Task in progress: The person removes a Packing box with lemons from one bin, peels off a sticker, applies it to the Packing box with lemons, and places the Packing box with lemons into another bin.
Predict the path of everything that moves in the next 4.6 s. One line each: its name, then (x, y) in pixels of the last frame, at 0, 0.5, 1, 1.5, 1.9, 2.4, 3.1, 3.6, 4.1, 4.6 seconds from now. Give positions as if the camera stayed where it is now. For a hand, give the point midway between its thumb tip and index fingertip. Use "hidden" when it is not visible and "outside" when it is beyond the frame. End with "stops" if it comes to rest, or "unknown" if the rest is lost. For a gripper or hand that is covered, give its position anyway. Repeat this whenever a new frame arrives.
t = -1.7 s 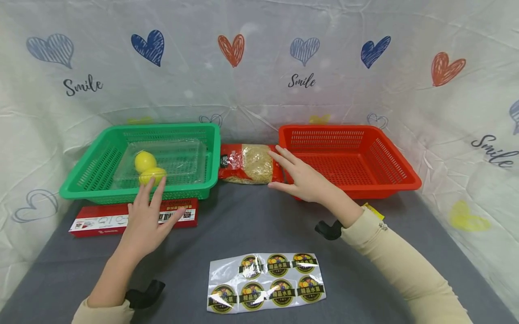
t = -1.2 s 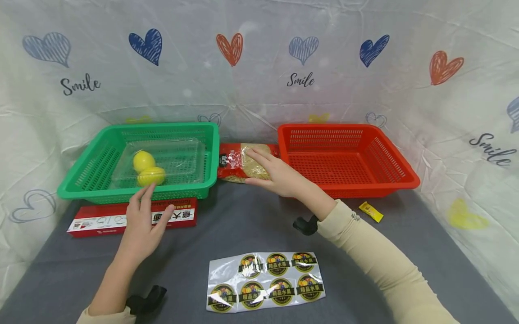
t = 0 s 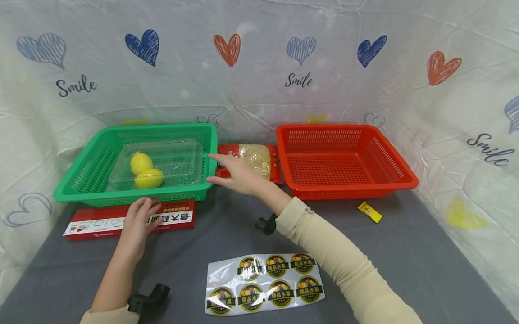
left hand: (146, 196) (146, 191) (140, 190) (144, 186) stops
right hand: (205, 167) (194, 170) (184, 171) (174, 163) (176, 158) (182, 156) (184, 158) (182, 160) (181, 161) (186, 152)

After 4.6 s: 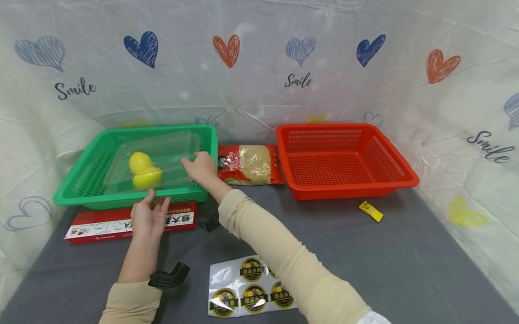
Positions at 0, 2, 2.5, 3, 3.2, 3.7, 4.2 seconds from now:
clear plastic box with lemons: (155, 162) (206, 169) (226, 187) (242, 209) (245, 219) (251, 231) (251, 232)
right hand: (186, 154) (254, 158) (277, 177) (295, 198) (298, 208) (301, 226) (299, 228)

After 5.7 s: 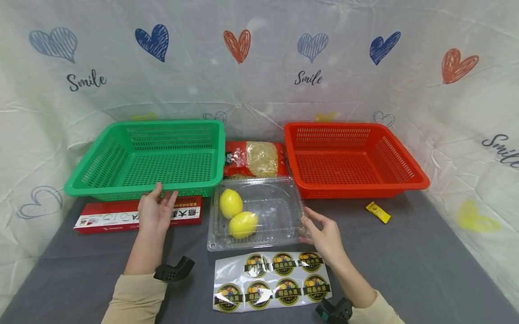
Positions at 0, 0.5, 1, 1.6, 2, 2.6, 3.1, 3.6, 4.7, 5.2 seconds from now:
left hand: (150, 184) (153, 182) (169, 190) (194, 235) (212, 261) (232, 273) (238, 276) stops
right hand: (303, 213) (303, 212) (311, 219) (311, 246) (286, 262) (258, 265) (249, 267) (248, 267) (255, 273) (261, 265)

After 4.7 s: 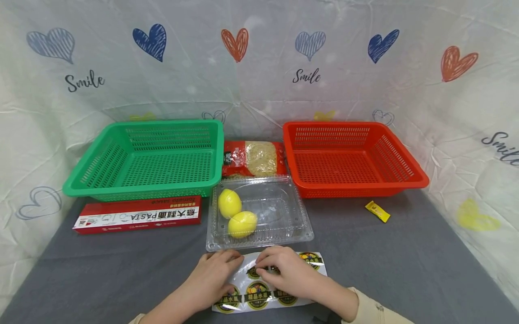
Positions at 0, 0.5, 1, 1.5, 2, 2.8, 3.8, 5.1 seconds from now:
round black and gold sticker: (256, 269) (258, 267) (262, 258) (260, 253) (259, 237) (260, 213) (257, 203) (256, 204)
left hand: (238, 276) (239, 275) (248, 258) (249, 250) (244, 238) (247, 217) (246, 205) (244, 208)
right hand: (254, 273) (259, 265) (264, 255) (263, 249) (265, 242) (266, 213) (261, 202) (265, 206)

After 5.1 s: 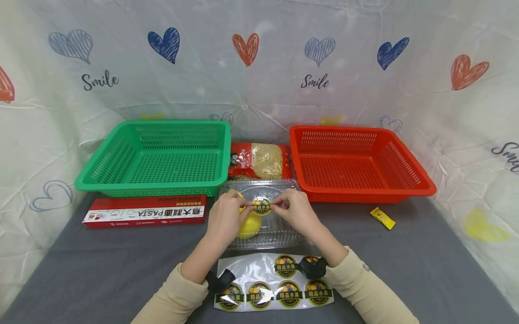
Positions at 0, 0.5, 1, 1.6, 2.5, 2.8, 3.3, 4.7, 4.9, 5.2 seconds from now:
clear plastic box with lemons: (263, 214) (263, 214) (263, 214) (263, 214) (264, 212) (264, 212) (264, 216) (279, 215) (285, 205) (300, 191)
round black and gold sticker: (261, 205) (261, 204) (261, 204) (261, 204) (261, 204) (261, 204) (261, 205) (276, 200) (282, 191) (297, 177)
left hand: (249, 209) (246, 207) (235, 205) (227, 203) (222, 202) (221, 202) (221, 204) (226, 191) (232, 184) (249, 168)
right hand: (270, 207) (276, 197) (314, 191) (351, 194) (381, 187) (378, 187) stops

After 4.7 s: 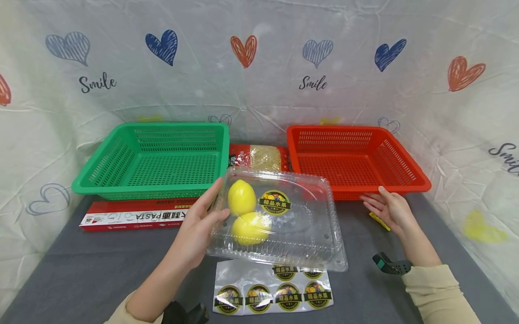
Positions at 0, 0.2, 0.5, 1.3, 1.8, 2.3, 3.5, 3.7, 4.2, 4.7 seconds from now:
clear plastic box with lemons: (277, 217) (284, 207) (298, 193) (321, 164) (333, 153) (348, 152) (338, 161) stops
round black and gold sticker: (275, 202) (281, 193) (295, 178) (318, 151) (329, 141) (342, 140) (340, 154) (340, 155) (342, 154) (345, 157)
left hand: (224, 193) (231, 186) (247, 170) (278, 145) (292, 137) (305, 138) (315, 148) (316, 148) (326, 152) (326, 163)

